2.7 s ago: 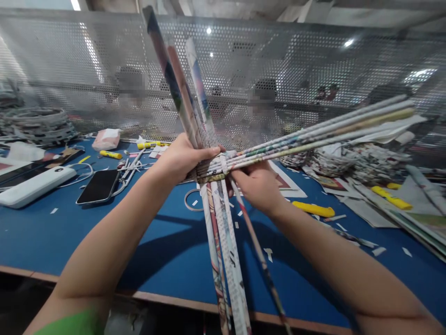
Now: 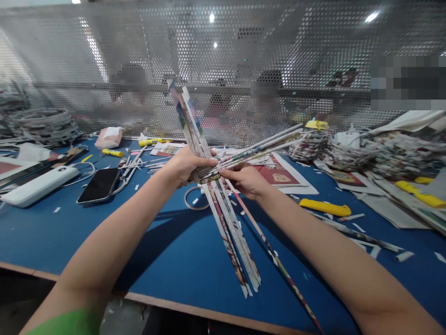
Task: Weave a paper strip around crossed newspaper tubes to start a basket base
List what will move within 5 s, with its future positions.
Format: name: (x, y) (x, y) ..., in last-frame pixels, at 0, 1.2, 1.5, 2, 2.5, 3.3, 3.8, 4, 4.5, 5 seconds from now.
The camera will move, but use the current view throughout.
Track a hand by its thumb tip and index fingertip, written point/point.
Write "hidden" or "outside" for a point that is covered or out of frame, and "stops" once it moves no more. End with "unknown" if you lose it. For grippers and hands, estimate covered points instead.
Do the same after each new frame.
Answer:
crossed newspaper tube bundle: (208, 174) (216, 193) (215, 194) (216, 196) (213, 191) (210, 186) (210, 185) (210, 185) (211, 185) (215, 173)
long paper weaving strip: (270, 251) (259, 267) (261, 270) (261, 271) (259, 264) (279, 277) (276, 271) (280, 270) (289, 267) (316, 241)
left hand: (220, 163)/(214, 154) (223, 189)/(224, 180) stops
right hand: (218, 174)/(221, 172) (282, 162)/(273, 163) (288, 162)/(278, 162) (229, 183)/(226, 185) (229, 181)/(224, 185) (221, 189)/(219, 188) (214, 178)/(214, 186) (214, 180)/(217, 184) (218, 183)/(222, 185) (220, 169)/(232, 175)

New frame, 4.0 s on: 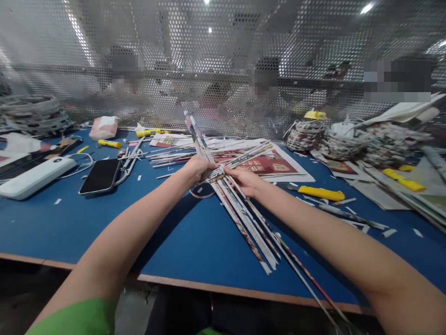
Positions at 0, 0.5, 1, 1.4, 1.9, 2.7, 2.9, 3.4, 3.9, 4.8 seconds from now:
crossed newspaper tube bundle: (216, 174) (217, 174) (222, 161) (226, 159) (231, 154) (234, 159) (232, 167) (221, 180) stops
long paper weaving strip: (286, 249) (294, 246) (321, 221) (314, 209) (348, 210) (352, 202) (329, 175) (317, 169) (311, 166) (310, 168)
left hand: (221, 166)/(218, 161) (221, 166)/(220, 161) (218, 148)/(218, 148) (221, 158)/(220, 155) (228, 157)/(224, 152) (232, 164)/(220, 178) (237, 155)/(227, 164) (232, 167)/(215, 170) (225, 167)/(212, 168) (225, 162)/(213, 163)
right hand: (220, 169)/(223, 173) (224, 172)/(229, 174) (227, 158)/(240, 163) (233, 153)/(241, 158) (236, 146)/(247, 155) (241, 152)/(252, 159) (236, 156)/(243, 163) (227, 168)/(229, 172) (239, 170)/(236, 168) (237, 164)/(230, 167)

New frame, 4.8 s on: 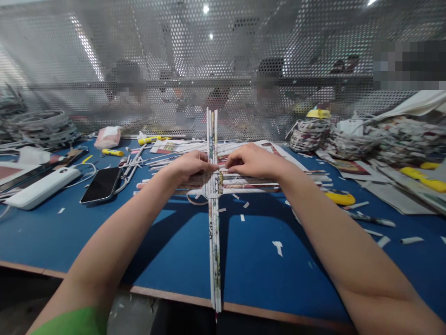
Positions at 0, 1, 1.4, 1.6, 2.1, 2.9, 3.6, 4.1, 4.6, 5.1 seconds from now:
crossed newspaper tube bundle: (213, 183) (211, 173) (216, 177) (216, 178) (218, 181) (220, 184) (221, 176) (222, 176) (213, 169) (214, 160)
long paper weaving strip: (307, 172) (319, 159) (317, 163) (313, 164) (314, 166) (311, 160) (307, 161) (308, 170) (255, 170) (258, 149)
left hand: (219, 168)/(206, 169) (215, 157)/(206, 160) (220, 161)/(210, 164) (222, 163)/(209, 166) (222, 165)/(213, 167) (224, 168)/(212, 170) (221, 160)/(211, 163) (223, 160)/(212, 164) (213, 151)/(201, 155) (209, 140)/(200, 145)
right hand: (231, 169)/(225, 173) (234, 154)/(241, 162) (233, 155)/(222, 149) (232, 157)/(228, 162) (239, 163)/(231, 168) (230, 164)/(233, 168) (230, 159)/(227, 163) (230, 159)/(228, 156) (258, 170)/(271, 172) (257, 147)/(260, 155)

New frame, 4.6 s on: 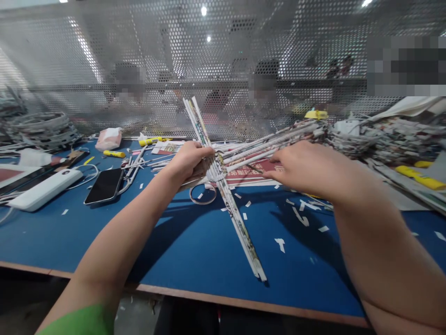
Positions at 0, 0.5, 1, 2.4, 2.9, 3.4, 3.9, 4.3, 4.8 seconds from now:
crossed newspaper tube bundle: (216, 168) (218, 160) (225, 168) (227, 177) (228, 181) (225, 184) (225, 184) (221, 190) (214, 187)
long paper weaving strip: (256, 169) (260, 149) (276, 256) (265, 248) (267, 250) (271, 253) (319, 246) (323, 252) (323, 261)
left hand: (216, 151)/(204, 156) (212, 140)/(204, 146) (225, 147)/(218, 152) (232, 157)/(220, 161) (235, 164)/(224, 169) (236, 167)/(221, 174) (235, 165)/(220, 170) (239, 173)/(219, 171) (231, 169)/(212, 170)
right hand: (260, 169)/(272, 171) (259, 147)/(262, 155) (243, 187)/(237, 195) (239, 168)/(240, 166) (236, 160)/(243, 170) (234, 167)/(231, 174) (231, 166)/(229, 176) (233, 176)/(234, 180) (232, 177)/(235, 184)

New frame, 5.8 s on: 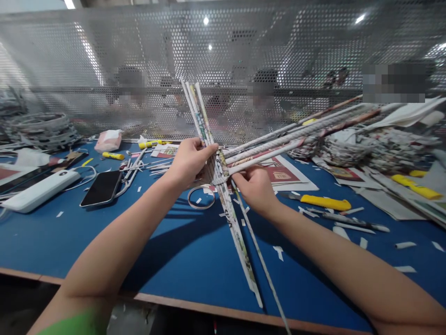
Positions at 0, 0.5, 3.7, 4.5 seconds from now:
crossed newspaper tube bundle: (218, 167) (219, 167) (226, 189) (227, 193)
right hand: (229, 173)/(229, 181) (225, 171)/(223, 173) (262, 158)/(248, 159) (239, 171)/(239, 174)

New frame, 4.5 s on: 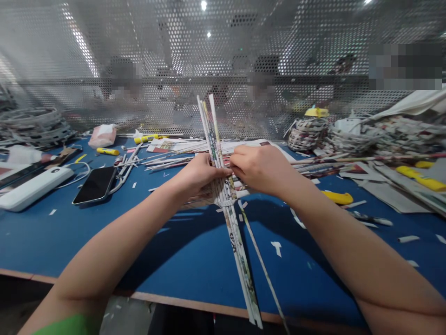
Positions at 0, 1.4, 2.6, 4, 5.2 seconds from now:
crossed newspaper tube bundle: (223, 189) (227, 188) (211, 163) (239, 179) (231, 220)
long paper weaving strip: (260, 258) (266, 260) (306, 249) (345, 228) (333, 216)
left hand: (235, 173)/(230, 169) (230, 171)/(227, 170) (205, 148)/(201, 147) (229, 173)/(228, 189) (228, 208)/(217, 212)
right hand: (236, 165)/(236, 168) (239, 166)/(239, 171) (225, 166)/(226, 167) (246, 176)/(260, 179) (230, 209)/(231, 212)

